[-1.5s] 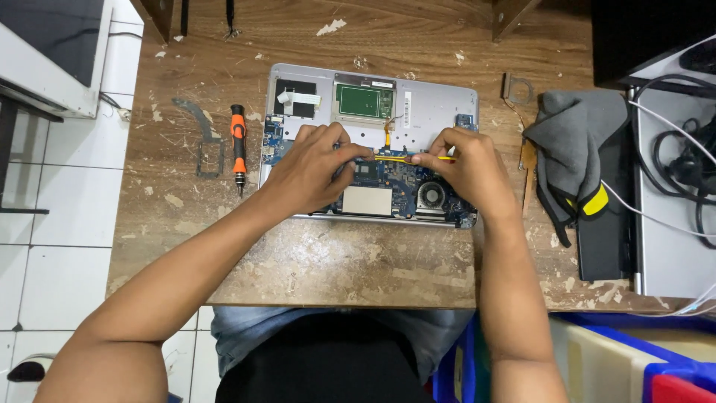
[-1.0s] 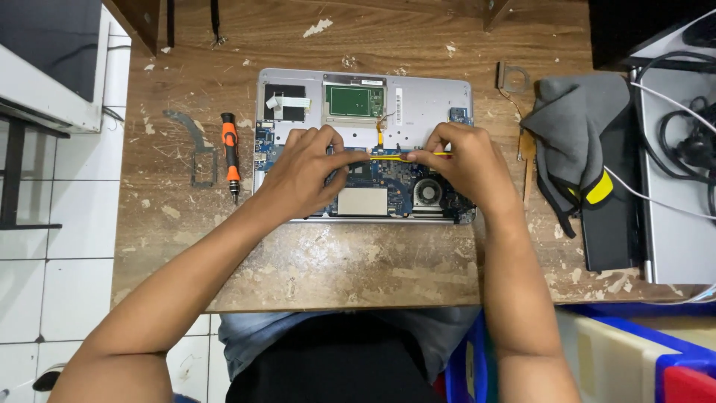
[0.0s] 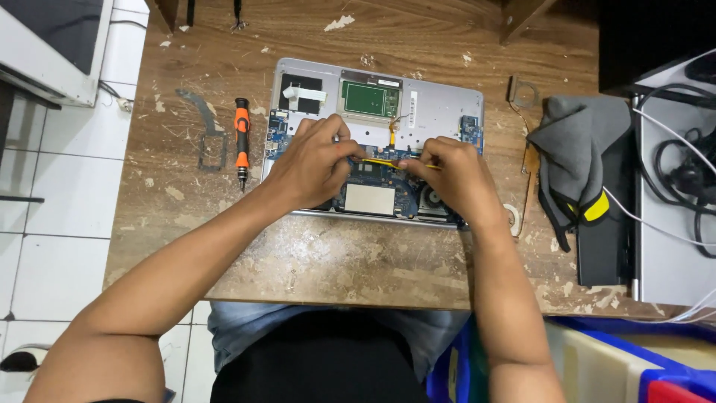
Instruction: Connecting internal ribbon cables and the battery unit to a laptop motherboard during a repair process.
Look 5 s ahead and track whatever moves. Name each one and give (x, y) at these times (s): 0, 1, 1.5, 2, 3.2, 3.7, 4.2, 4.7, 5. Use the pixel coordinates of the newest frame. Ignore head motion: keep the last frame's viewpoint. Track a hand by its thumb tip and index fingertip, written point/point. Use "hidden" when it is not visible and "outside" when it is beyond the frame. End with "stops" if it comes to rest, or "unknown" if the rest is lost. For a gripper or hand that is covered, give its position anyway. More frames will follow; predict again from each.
yellow-handled cleaning brush: (394, 163) (415, 164) (386, 164) (388, 171) (422, 178) (427, 167) (411, 166) (392, 168) (394, 175)
left hand: (340, 158)/(353, 164) (346, 162)/(370, 161) (337, 150)/(349, 153) (351, 163)/(351, 164) (388, 182)/(383, 180) (391, 167)/(385, 165) (373, 164)/(368, 162) (357, 167)/(353, 167) (357, 177)/(352, 175)
right hand: (404, 166)/(424, 174) (426, 167)/(445, 171) (401, 166)/(421, 173) (401, 173)/(424, 181) (433, 181)/(454, 181) (435, 170)/(457, 172) (420, 170)/(444, 175) (404, 173)/(427, 181) (405, 179)/(430, 186)

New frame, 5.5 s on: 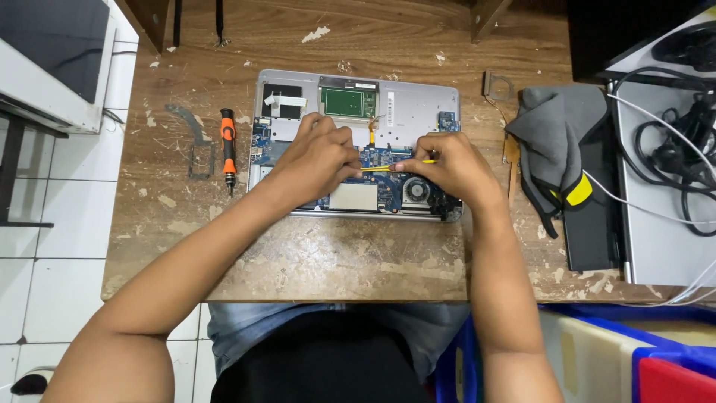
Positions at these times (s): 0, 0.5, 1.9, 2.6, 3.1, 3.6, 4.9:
yellow-handled cleaning brush: (389, 168) (373, 164) (378, 163) (388, 163) (385, 165) (372, 169) (374, 162)
left hand: (356, 174)/(351, 170) (341, 170)/(336, 167) (345, 167)/(339, 167) (352, 166)/(348, 164) (351, 169)/(347, 166) (340, 177)/(332, 174) (340, 168)/(336, 166)
right hand: (397, 168)/(421, 170) (383, 170)/(405, 171) (387, 163)/(408, 171) (396, 161)/(414, 167) (394, 165)/(415, 170) (383, 169)/(402, 176) (383, 163)/(403, 168)

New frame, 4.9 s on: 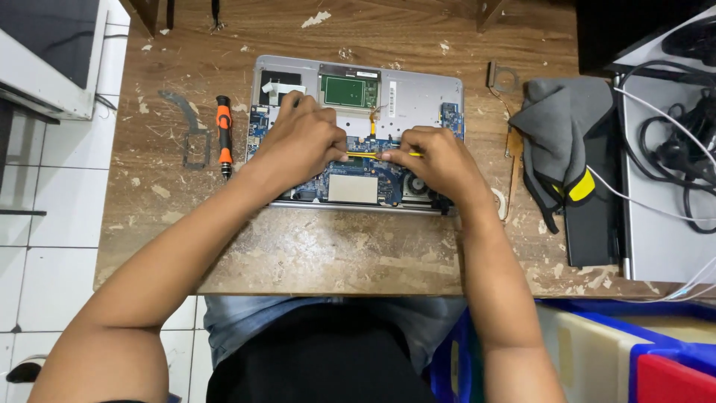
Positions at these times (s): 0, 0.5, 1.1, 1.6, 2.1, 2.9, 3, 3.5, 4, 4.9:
yellow-handled cleaning brush: (375, 154) (391, 156) (383, 155) (376, 156) (375, 165) (390, 162) (391, 161) (391, 158) (390, 161) (375, 159)
left hand: (340, 160)/(336, 158) (357, 157)/(354, 155) (347, 160)/(342, 158) (340, 160)/(336, 158) (340, 170)/(335, 167) (357, 162)/(352, 160) (358, 162)/(353, 160) (359, 159)/(353, 156) (356, 163)/(351, 161) (340, 161)/(334, 159)
right hand: (385, 156)/(405, 162) (399, 156)/(420, 165) (392, 158)/(416, 169) (386, 157)/(407, 170) (386, 166)/(410, 175) (401, 162)/(424, 173) (401, 163)/(424, 173) (401, 159)/(422, 171) (400, 162)/(420, 173) (385, 160)/(407, 171)

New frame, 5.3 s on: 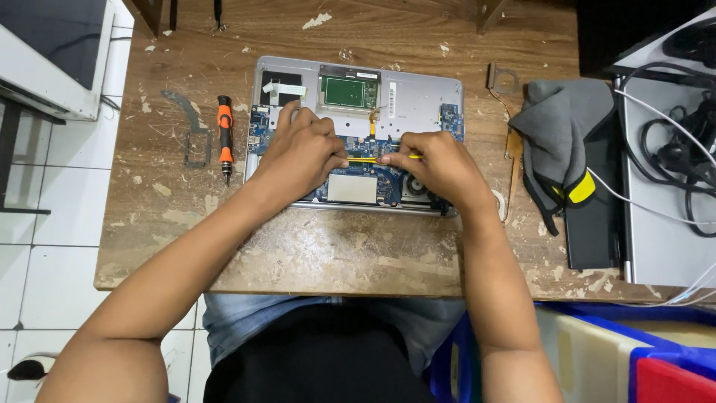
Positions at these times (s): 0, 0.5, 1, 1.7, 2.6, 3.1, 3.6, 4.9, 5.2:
left hand: (343, 162)/(337, 160) (345, 160)/(342, 158) (345, 160)/(342, 159) (357, 162)/(354, 160) (343, 167)/(339, 162) (349, 159)/(340, 156) (350, 159)/(342, 158) (351, 160)/(349, 159) (356, 163)/(352, 162)
right hand: (386, 160)/(406, 170) (387, 158)/(408, 167) (387, 157)/(406, 167) (398, 159)/(419, 164) (384, 162)/(409, 171) (386, 157)/(408, 170) (391, 158)/(413, 168) (392, 157)/(413, 163) (397, 159)/(420, 164)

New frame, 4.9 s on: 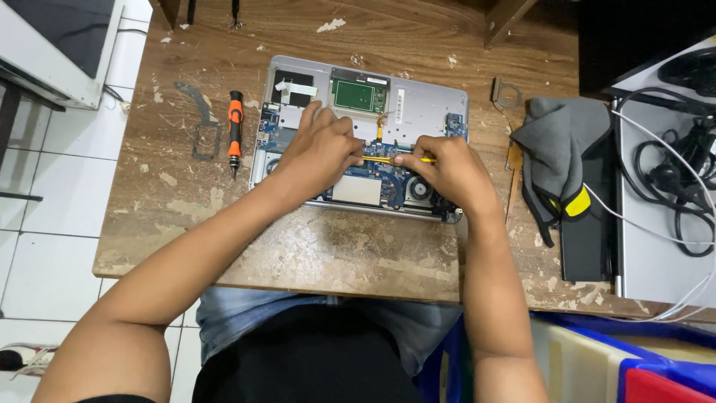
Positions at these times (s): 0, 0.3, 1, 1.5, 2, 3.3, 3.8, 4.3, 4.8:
yellow-handled cleaning brush: (390, 160) (396, 163) (378, 158) (398, 158) (381, 162) (373, 155) (376, 153) (389, 153) (387, 158)
left hand: (358, 162)/(356, 161) (363, 165)/(359, 164) (342, 159)/(339, 157) (366, 162)/(361, 159) (345, 165)/(340, 164) (320, 150)/(336, 149) (321, 149)/(338, 149) (326, 144)/(335, 144) (332, 139)/(336, 135)
right hand: (399, 161)/(419, 168) (404, 163)/(426, 169) (384, 158)/(403, 169) (406, 157)/(427, 165) (387, 159)/(404, 168) (374, 157)/(373, 153) (377, 155)/(377, 149) (392, 155)/(392, 151) (383, 159)/(391, 160)

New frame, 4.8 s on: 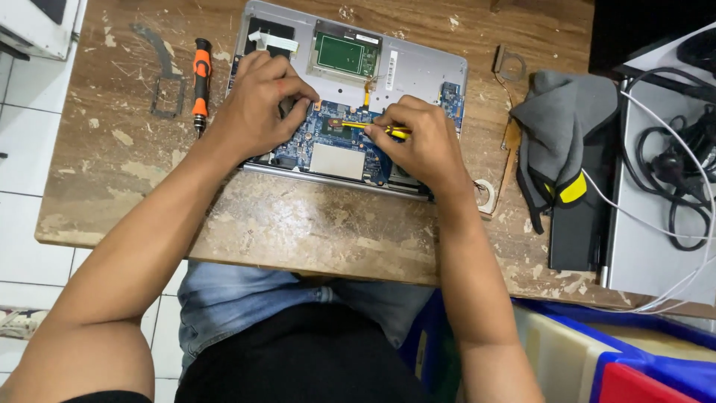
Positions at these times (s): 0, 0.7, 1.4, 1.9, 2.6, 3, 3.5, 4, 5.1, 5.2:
yellow-handled cleaning brush: (373, 128) (359, 133) (363, 122) (356, 111) (355, 115) (354, 114) (352, 106) (354, 118) (367, 112) (366, 113)
left hand: (312, 103)/(317, 98) (314, 103)/(319, 97) (306, 108)/(316, 101) (307, 127)/(324, 108) (293, 124)/(308, 118) (291, 123)/(301, 120) (304, 130)/(308, 119) stops
right hand: (368, 128)/(377, 131) (355, 130)/(367, 134) (359, 122)/(372, 117) (348, 88)/(373, 107) (351, 95)/(371, 108) (349, 90)/(370, 106) (354, 84)/(374, 102) (352, 97)/(369, 110) (358, 87)/(384, 110) (358, 86)/(383, 108)

